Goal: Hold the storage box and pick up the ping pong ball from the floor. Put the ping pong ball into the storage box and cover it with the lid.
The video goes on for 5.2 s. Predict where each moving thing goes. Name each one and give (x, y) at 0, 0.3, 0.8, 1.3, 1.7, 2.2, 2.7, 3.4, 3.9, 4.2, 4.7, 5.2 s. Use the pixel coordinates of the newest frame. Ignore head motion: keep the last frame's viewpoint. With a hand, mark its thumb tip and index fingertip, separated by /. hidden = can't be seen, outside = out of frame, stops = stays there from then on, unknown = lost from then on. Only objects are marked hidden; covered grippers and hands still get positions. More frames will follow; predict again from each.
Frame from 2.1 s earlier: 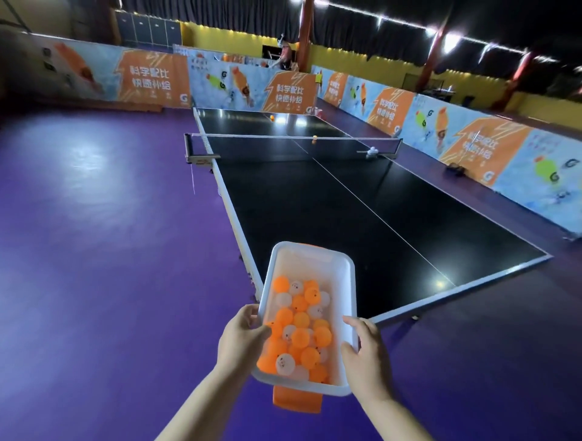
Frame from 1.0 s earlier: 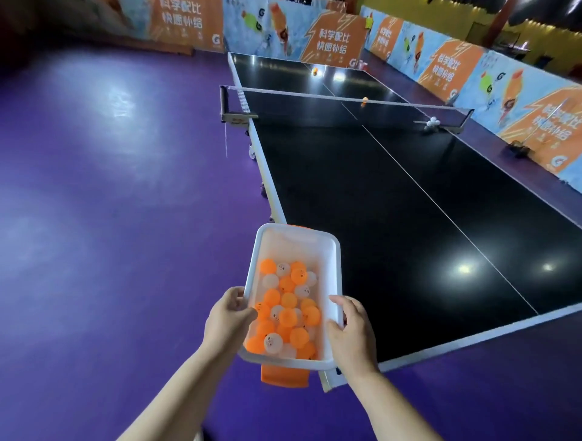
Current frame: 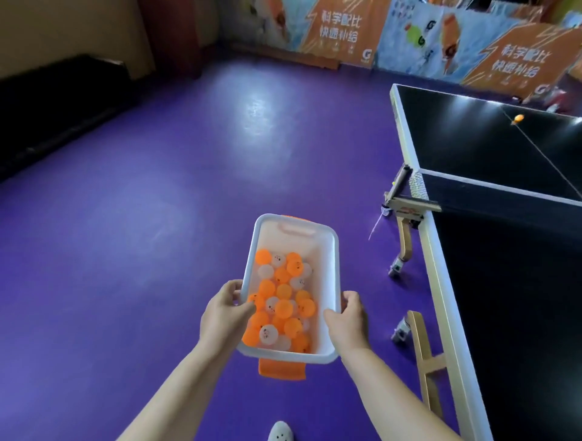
white storage box with orange latches: (289, 289) (277, 207) (304, 124) (335, 94) (346, 76) (353, 52) (371, 47) (400, 43) (427, 51) (454, 54) (497, 64) (534, 69)
left hand: (255, 305)/(255, 287) (251, 215)/(250, 202) (282, 125)/(285, 116) (320, 94)/(322, 85) (332, 76)/(333, 68) (340, 53)/(342, 47) (361, 48)/(363, 42) (391, 42)/(394, 36) (419, 49)/(423, 47) (447, 49)/(451, 50) (492, 59)/(498, 61) (536, 68)/(540, 69)
right hand: (328, 311)/(335, 299) (307, 224)/(311, 218) (325, 138)/(329, 135) (350, 108)/(353, 105) (358, 86)/(362, 84) (363, 58)/(365, 58) (379, 54)/(381, 53) (405, 50)/(407, 49) (429, 55)/(432, 55) (453, 59)/(455, 60) (493, 68)/(496, 68) (526, 70)/(526, 71)

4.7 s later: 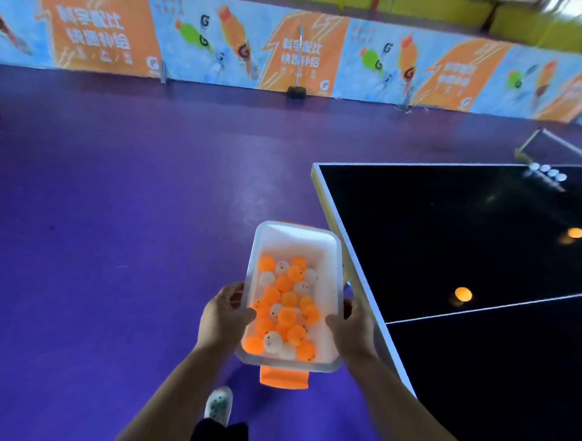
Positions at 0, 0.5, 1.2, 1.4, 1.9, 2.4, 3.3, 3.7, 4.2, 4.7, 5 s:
white storage box with orange latches: (291, 297) (347, 212) (407, 186) (403, 180) (343, 132) (295, 94) (315, 69) (352, 70) (393, 89) (449, 104) (472, 115)
orange ping pong ball: (463, 294) (463, 294) (450, 287) (447, 235) hidden hidden hidden hidden hidden hidden hidden
left hand: (257, 312)/(250, 286) (315, 200)/(319, 194) (387, 177)/(387, 171) (381, 170)/(382, 166) (328, 124)/(330, 124) (279, 91)/(280, 90) (304, 67)/(305, 66) (344, 68)/(347, 67) (388, 86)/(393, 88) (444, 100)/(450, 102) (471, 111)/(478, 113)
right hand: (329, 320)/(333, 309) (370, 235)/(373, 238) (452, 278)/(452, 270) (444, 219)/(451, 219) (370, 134)/(368, 129) (317, 103)/(316, 98) (326, 76)/(327, 72) (358, 76)/(361, 73) (393, 93)/(398, 90) (448, 110)/(453, 108) (468, 119)/(473, 118)

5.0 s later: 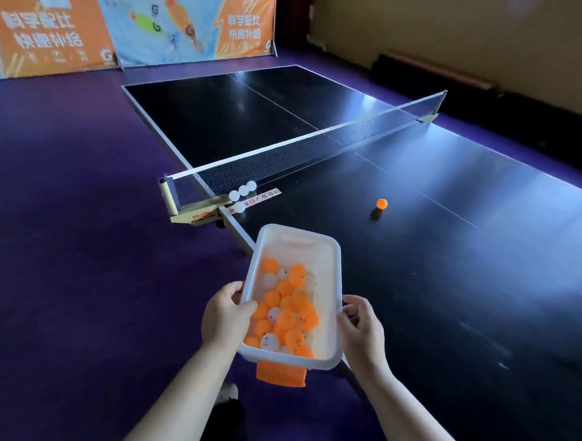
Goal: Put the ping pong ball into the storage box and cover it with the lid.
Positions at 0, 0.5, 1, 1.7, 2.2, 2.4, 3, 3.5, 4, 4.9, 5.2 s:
white storage box with orange latches: (291, 297) (278, 215) (299, 203) (313, 201) (310, 196) (305, 194) (309, 192) (312, 197) stops
orange ping pong ball: (382, 204) (382, 204) (382, 204) (379, 202) (367, 180) (326, 181) hidden hidden hidden hidden hidden
white ping pong ball: (239, 207) (239, 207) (239, 207) (239, 207) (239, 207) (239, 207) (261, 192) (282, 178) (300, 201) stops
white ping pong ball: (234, 195) (234, 195) (234, 195) (234, 195) (234, 195) (234, 195) (234, 195) (234, 195) (233, 192) (297, 198) (296, 200)
left hand: (252, 299)/(242, 279) (248, 209)/(250, 200) (275, 195)/(277, 188) (289, 193)/(294, 187) (285, 191)/(291, 182) (283, 189)/(290, 183) (242, 209)/(248, 198) (282, 174)/(288, 167) (232, 202)/(236, 192) (256, 182)/(255, 176) (253, 187)/(248, 171)
right hand: (340, 312)/(338, 299) (308, 235)/(310, 226) (339, 209)/(342, 201) (373, 204)/(371, 196) (358, 170)/(365, 162) (327, 170)/(337, 158) (301, 201)/(302, 194) (310, 212)/(309, 205) (307, 215)/(303, 210) stops

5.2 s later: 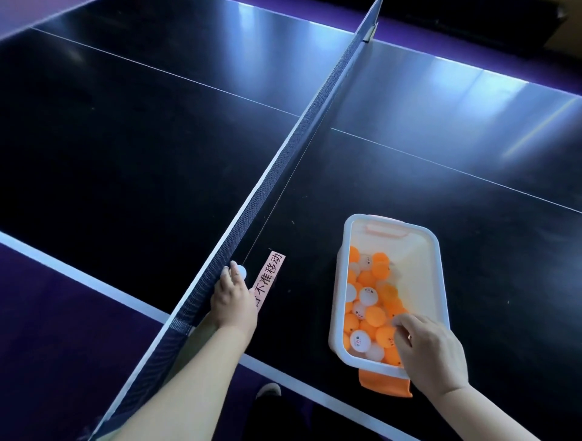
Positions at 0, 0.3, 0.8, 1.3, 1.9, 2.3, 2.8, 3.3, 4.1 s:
white storage box with orange latches: (391, 296) (390, 296) (393, 297) (397, 298) (402, 309) (392, 409) outside outside outside
white ping pong ball: (368, 296) (369, 296) (377, 298) (384, 299) (388, 310) (373, 400) outside outside outside
white ping pong ball: (350, 293) (350, 293) (355, 294) (357, 295) (358, 307) (341, 398) outside outside outside
white ping pong ball: (239, 273) (257, 280) (392, 279) hidden hidden hidden hidden hidden hidden
left hand: (252, 285)/(228, 259) (260, 287)/(252, 270) (398, 254)/(367, 241) (355, 299)/(336, 271) (350, 316)/(349, 341) outside outside outside outside
right hand: (402, 339)/(396, 335) (403, 337)/(397, 334) (408, 335)/(404, 337) (408, 336)/(406, 341) (407, 349)/(409, 358) outside outside outside outside

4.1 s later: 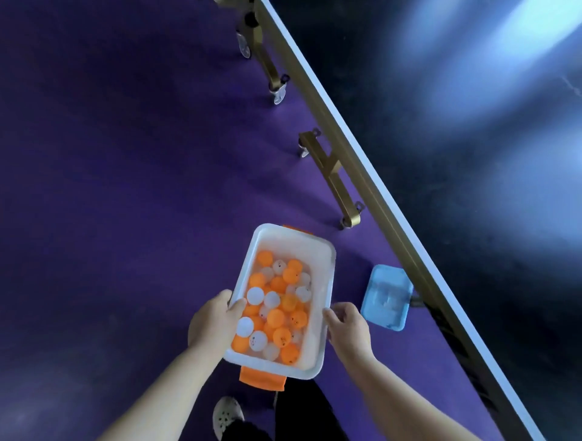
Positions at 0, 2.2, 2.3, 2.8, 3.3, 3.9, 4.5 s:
white storage box with orange latches: (281, 303) (306, 311) stops
blue box lid with orange handle: (387, 297) (381, 299) (380, 296) (326, 279) (308, 287) (304, 291) (298, 291)
left hand: (238, 297)/(225, 314) (323, 321)/(328, 320) (319, 319)/(324, 316) (300, 304)/(292, 288) (287, 316)/(279, 308) (281, 315)/(274, 311) (272, 311)/(266, 299)
right hand: (325, 310)/(328, 313) (387, 331)/(388, 330) (385, 329)/(387, 329) (356, 315)/(357, 312) (340, 314)/(340, 302) (328, 320)/(333, 308) (321, 324)/(325, 314)

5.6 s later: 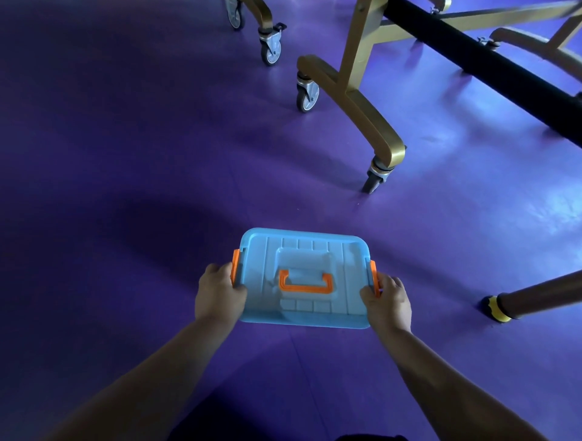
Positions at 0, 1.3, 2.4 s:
white storage box with orange latches: (305, 289) (339, 301) (414, 230)
blue box lid with orange handle: (305, 277) (341, 272) (425, 210)
left hand: (234, 286)/(236, 280) (294, 294)/(283, 299) (311, 236)/(318, 234)
right hand: (367, 287)/(370, 283) (361, 305)/(396, 305) (420, 233)/(425, 234)

